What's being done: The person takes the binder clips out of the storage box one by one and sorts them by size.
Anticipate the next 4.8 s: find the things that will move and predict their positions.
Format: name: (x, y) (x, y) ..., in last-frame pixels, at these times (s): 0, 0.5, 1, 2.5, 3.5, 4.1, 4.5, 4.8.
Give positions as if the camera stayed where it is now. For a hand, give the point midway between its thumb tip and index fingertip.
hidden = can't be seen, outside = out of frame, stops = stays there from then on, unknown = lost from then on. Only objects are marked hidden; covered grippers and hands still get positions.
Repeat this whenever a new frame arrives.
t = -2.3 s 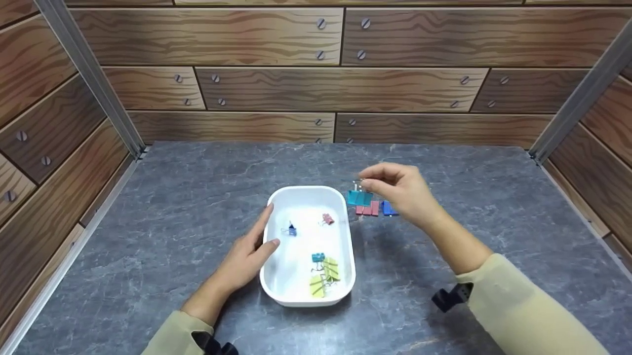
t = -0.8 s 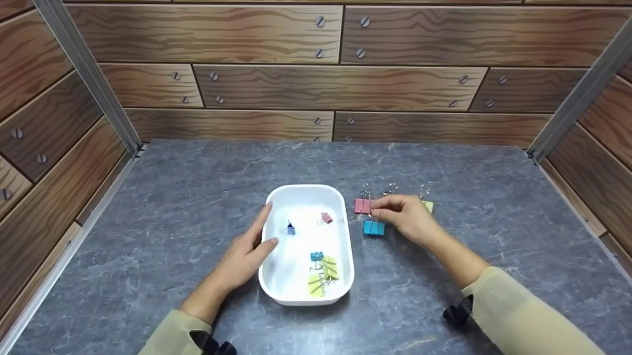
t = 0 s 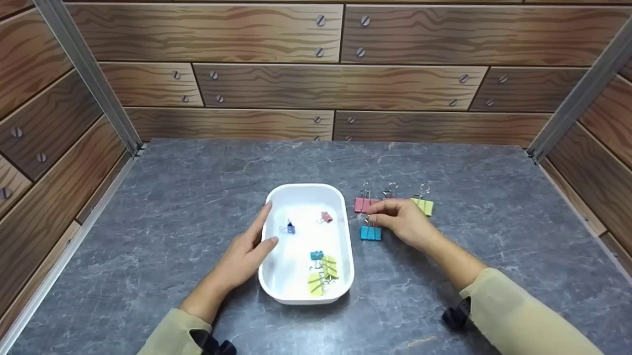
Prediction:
right hand: (376, 220) (376, 221) (380, 217) (328, 234) (326, 259) (328, 265) stops

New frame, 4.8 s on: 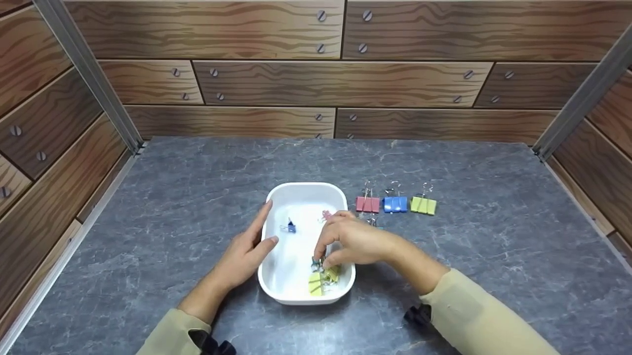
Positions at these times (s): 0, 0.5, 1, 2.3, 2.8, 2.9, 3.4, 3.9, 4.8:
medium yellow binder clip: (331, 274) (328, 269) (324, 263) (338, 235) (374, 211) (381, 210) (402, 220) (408, 227) (404, 236)
small teal binder clip: (316, 260) (316, 260) (315, 250) (326, 253) stops
right hand: (331, 267) (330, 265) (326, 251) (340, 220) (380, 197) (387, 196) (408, 204) (414, 212) (410, 223)

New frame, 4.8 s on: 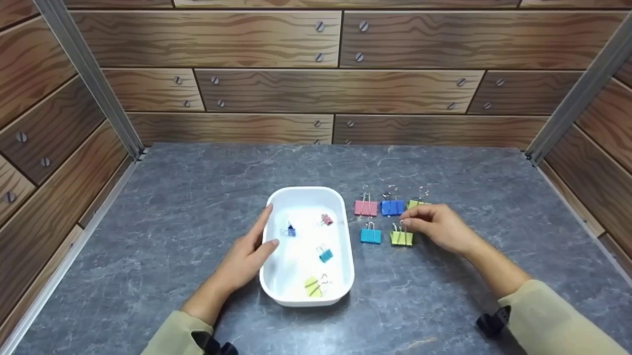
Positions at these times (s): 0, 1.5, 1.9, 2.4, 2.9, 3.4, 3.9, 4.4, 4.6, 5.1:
medium yellow binder clip: (313, 287) (313, 287) (313, 287) (313, 287) (313, 287) (314, 287) (318, 287) (315, 279) (313, 272) (327, 244)
right hand: (407, 226) (379, 223) (342, 249) (330, 267) (330, 282) (330, 283) (330, 280) (326, 269) (324, 261) (338, 230)

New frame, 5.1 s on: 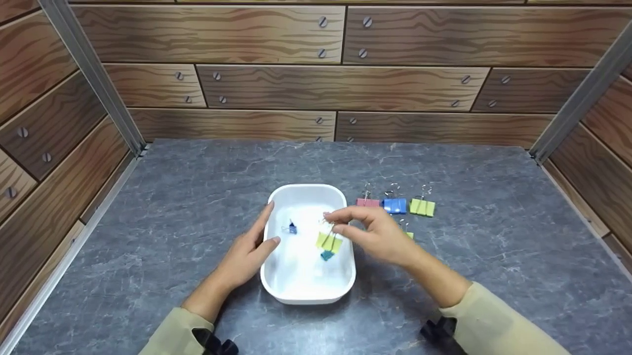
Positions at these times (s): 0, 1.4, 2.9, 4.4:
medium yellow binder clip: (329, 243) (429, 233) (433, 239) (434, 240)
right hand: (339, 229) (432, 218) (437, 225) (368, 208)

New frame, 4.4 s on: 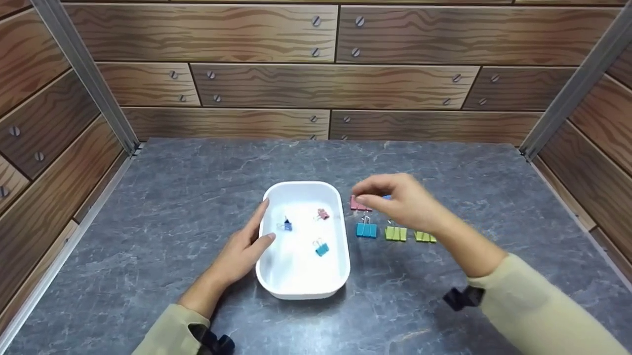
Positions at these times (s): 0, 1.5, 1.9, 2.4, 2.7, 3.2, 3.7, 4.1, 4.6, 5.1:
small teal binder clip: (322, 249) (322, 249) (322, 249) (322, 249) (324, 251) (316, 246) (331, 224) (359, 223) (368, 241) (370, 255)
right hand: (362, 203) (325, 239) (325, 241) (326, 246) (327, 248) (325, 242) (341, 218) (367, 218) (375, 236) (375, 249)

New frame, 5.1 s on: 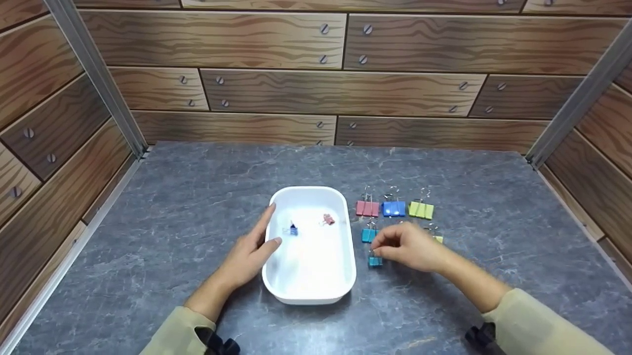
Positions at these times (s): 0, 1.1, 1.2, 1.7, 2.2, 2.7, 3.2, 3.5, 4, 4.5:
small blue binder clip: (293, 231) (293, 231) (293, 231) (293, 231) (293, 231) (293, 231) (295, 225) (296, 221) (297, 215) (343, 217)
right hand: (380, 256) (384, 240) (381, 237) (336, 231) (309, 229) (300, 232) (300, 239) (299, 239) (307, 221) (353, 221)

